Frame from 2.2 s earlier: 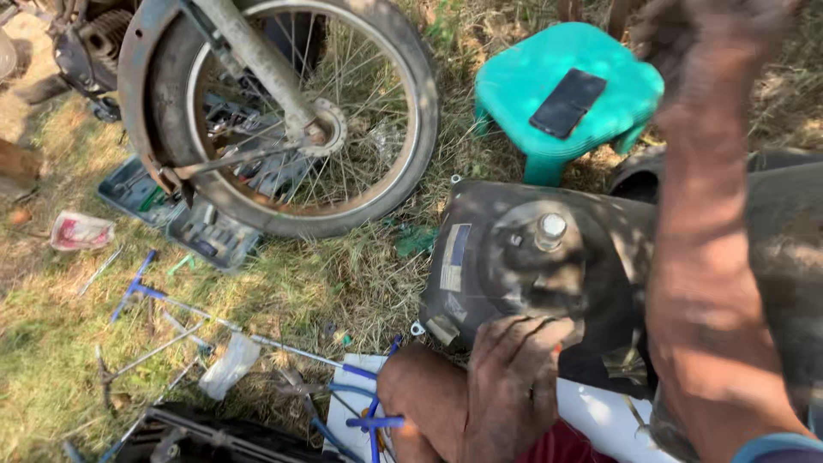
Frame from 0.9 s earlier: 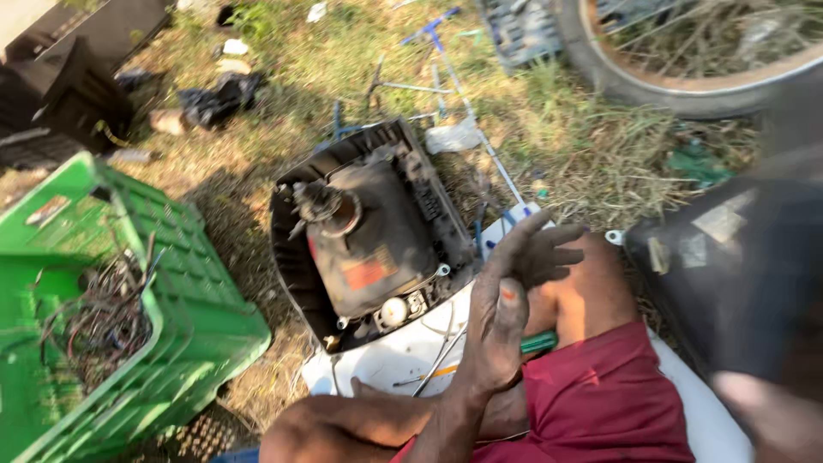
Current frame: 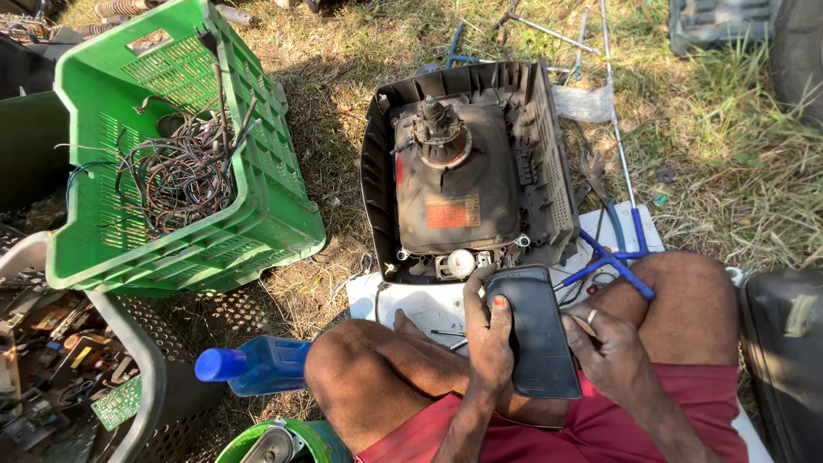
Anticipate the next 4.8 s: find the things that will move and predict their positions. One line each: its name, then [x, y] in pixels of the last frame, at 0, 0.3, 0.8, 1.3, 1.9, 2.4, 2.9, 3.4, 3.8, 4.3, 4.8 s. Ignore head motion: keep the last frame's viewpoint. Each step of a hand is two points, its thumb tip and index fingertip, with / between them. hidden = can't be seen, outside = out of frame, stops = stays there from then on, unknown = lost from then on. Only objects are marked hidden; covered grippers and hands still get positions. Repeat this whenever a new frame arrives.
smartphone in dark flip case: [531, 332] [544, 328] [557, 330] [556, 333] [543, 327] [631, 336] outside [757, 457] [757, 457] hidden hidden
left hand: [499, 297]/[489, 268] [492, 296]/[498, 285] [490, 320]/[501, 313] [492, 319]/[502, 308] [516, 289]/[498, 259] [591, 297]/[586, 268] [630, 330]/[640, 319] [581, 311]/[585, 303] [564, 296]/[566, 290] [361, 222]/[336, 204] [377, 240]/[372, 224]
right hand: [567, 322]/[558, 317] [586, 306]/[567, 305] [606, 311]/[586, 301] [608, 312]/[584, 305] [586, 306]/[566, 295] [668, 335]/[671, 289] outside [687, 320]/[696, 306] [712, 312]/[715, 302] [565, 222]/[582, 200] [569, 223]/[584, 223]

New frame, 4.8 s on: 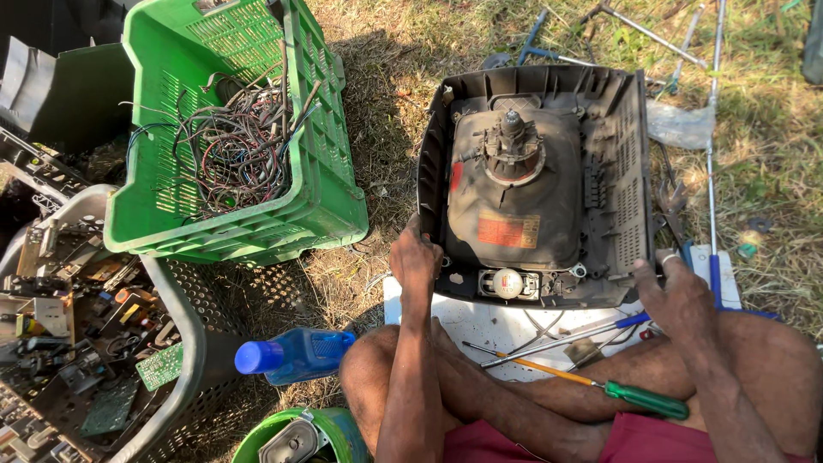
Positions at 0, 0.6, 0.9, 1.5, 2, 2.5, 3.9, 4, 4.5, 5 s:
open CRT television casing with picture tube: [530, 190] [543, 184] [542, 180] [547, 183] [562, 201] [549, 217] stops
screwdriver with green handle and orange shaft: [594, 383] [594, 383] [594, 383] [587, 376] [751, 384] [691, 310] [539, 275] [537, 275] [514, 300] [522, 304]
left hand: [424, 243]/[421, 226] [430, 139]/[434, 130] [436, 229]/[434, 221] [458, 244]/[443, 223] [479, 263]/[474, 259] [552, 316]/[567, 276] [541, 292]/[549, 281] [542, 292]/[546, 281] [538, 294]/[542, 281] [536, 283]/[531, 267]
right hand: [639, 262]/[655, 262] [544, 338]/[531, 324] [604, 292]/[593, 277] [608, 390]/[602, 364] [722, 404]/[695, 369] [751, 336]/[688, 291] [593, 183]/[576, 224] [584, 187]/[570, 226] [553, 234]/[537, 253] [550, 238]/[523, 249]

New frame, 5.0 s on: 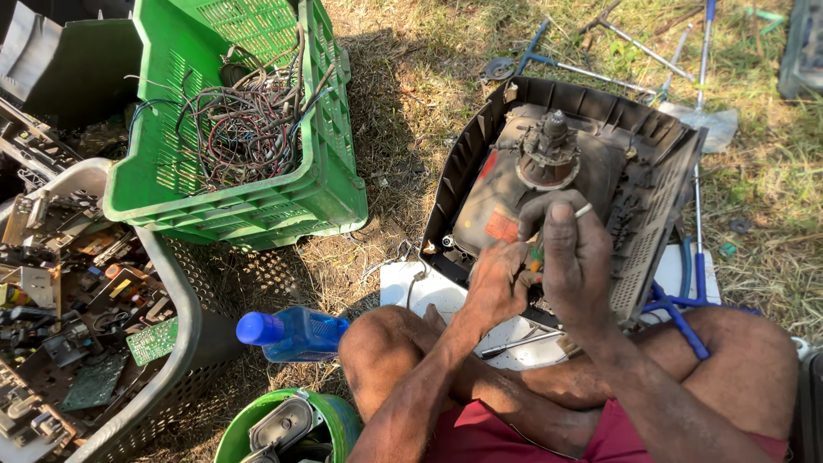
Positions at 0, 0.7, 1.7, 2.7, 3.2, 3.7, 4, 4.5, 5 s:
screwdriver with green handle and orange shaft: [534, 265] [530, 237] [537, 254] [527, 256] [522, 257] [537, 250] [527, 252] [536, 263] [525, 247]
left hand: [533, 271]/[529, 255] [526, 271]/[525, 270] [535, 280]/[528, 283] [533, 292]/[536, 276] [532, 277]/[532, 275] [535, 274]/[532, 273] [539, 273]/[520, 274] [538, 286]/[539, 274] [545, 274]/[523, 272]
right hand: [558, 211]/[529, 227] [522, 244]/[503, 232] [567, 244]/[536, 237] [539, 221]/[536, 268] [509, 225]/[506, 269] [550, 220]/[523, 248] [530, 244]/[526, 222] [526, 271]/[510, 240] [528, 240]/[524, 212]

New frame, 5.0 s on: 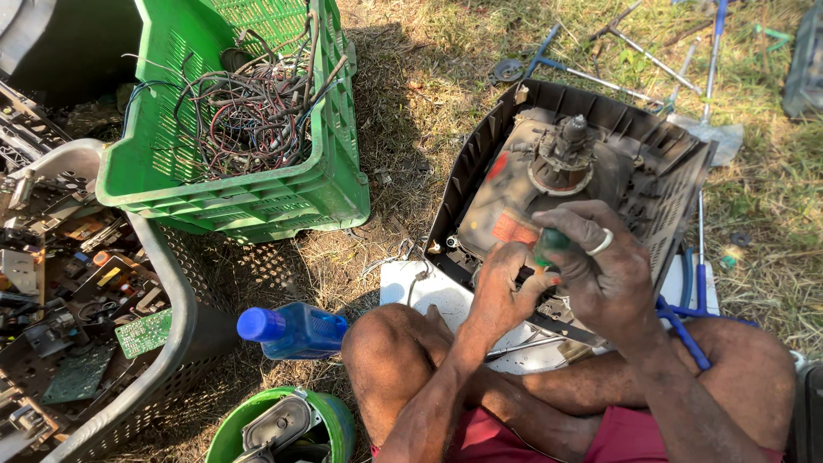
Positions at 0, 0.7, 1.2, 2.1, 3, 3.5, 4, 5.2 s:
screwdriver with green handle and orange shaft: [545, 255] [574, 250] [567, 253] [551, 252] [544, 251] [562, 253] [542, 254] [540, 263]
left hand: [554, 281]/[531, 278] [548, 280]/[554, 263] [544, 279]/[554, 270] [538, 277]/[537, 276] [550, 287]/[541, 264] [557, 284]/[548, 267] [554, 289]/[540, 275] [524, 307]/[540, 300]
right hand: [549, 247]/[546, 219] [579, 243]/[587, 189] [562, 246]/[569, 197] [545, 253]/[529, 224] [544, 258]/[535, 214] [539, 258]/[544, 226] [543, 256]/[541, 234] [560, 278]/[566, 230]

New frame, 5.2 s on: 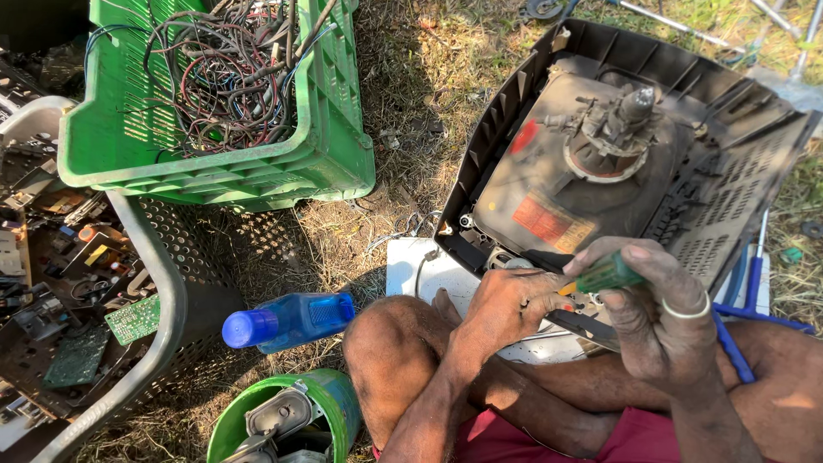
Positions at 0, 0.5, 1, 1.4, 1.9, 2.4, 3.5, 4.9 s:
screwdriver with green handle and orange shaft: [585, 282] [584, 281] [585, 318] [591, 356] hidden hidden [616, 351] [581, 357]
left hand: [551, 304]/[571, 299] [547, 303]/[567, 284] [540, 308]/[568, 300] [567, 317]/[573, 311] [571, 298]/[564, 301] [568, 304]/[568, 295] [579, 311]/[575, 297] [562, 315]/[569, 309]
right hand: [608, 300]/[627, 248] [608, 298]/[630, 248] [609, 344]/[632, 299] [670, 327]/[619, 353] [632, 325]/[592, 298] [637, 309]/[588, 279] [665, 318]/[607, 310] [596, 317]/[551, 337]

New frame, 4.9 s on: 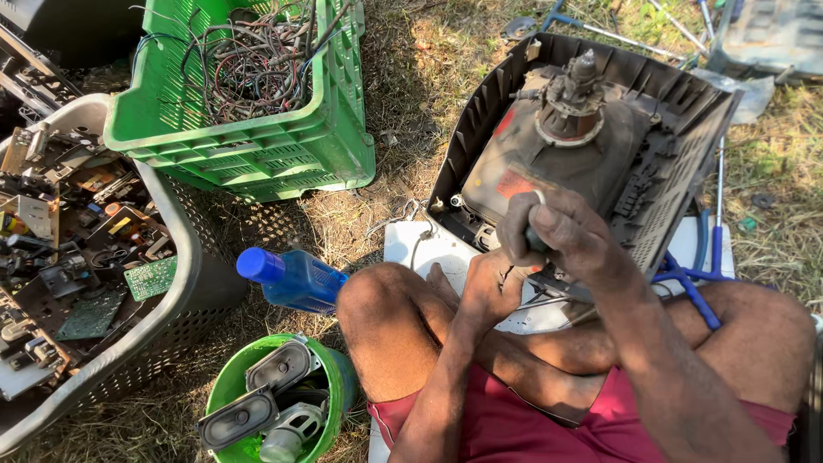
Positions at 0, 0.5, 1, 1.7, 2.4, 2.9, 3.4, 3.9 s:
screwdriver with green handle and orange shaft: [534, 242] [522, 250] [526, 243] [540, 236] [544, 230] [540, 242] [546, 243] [552, 243]
left hand: [535, 263]/[540, 259] [517, 278]/[531, 273] [525, 257]/[533, 252] [538, 268]/[544, 259] [527, 267]/[523, 267] [536, 274]/[523, 270] [535, 261]/[538, 253] [532, 267]/[542, 249]
right hand: [539, 197]/[512, 237] [527, 219]/[502, 257] [567, 220]/[534, 242] [580, 216]/[550, 223] [572, 244]/[544, 233] [544, 276]/[557, 231] [552, 282]/[532, 255] [571, 262]/[560, 220]

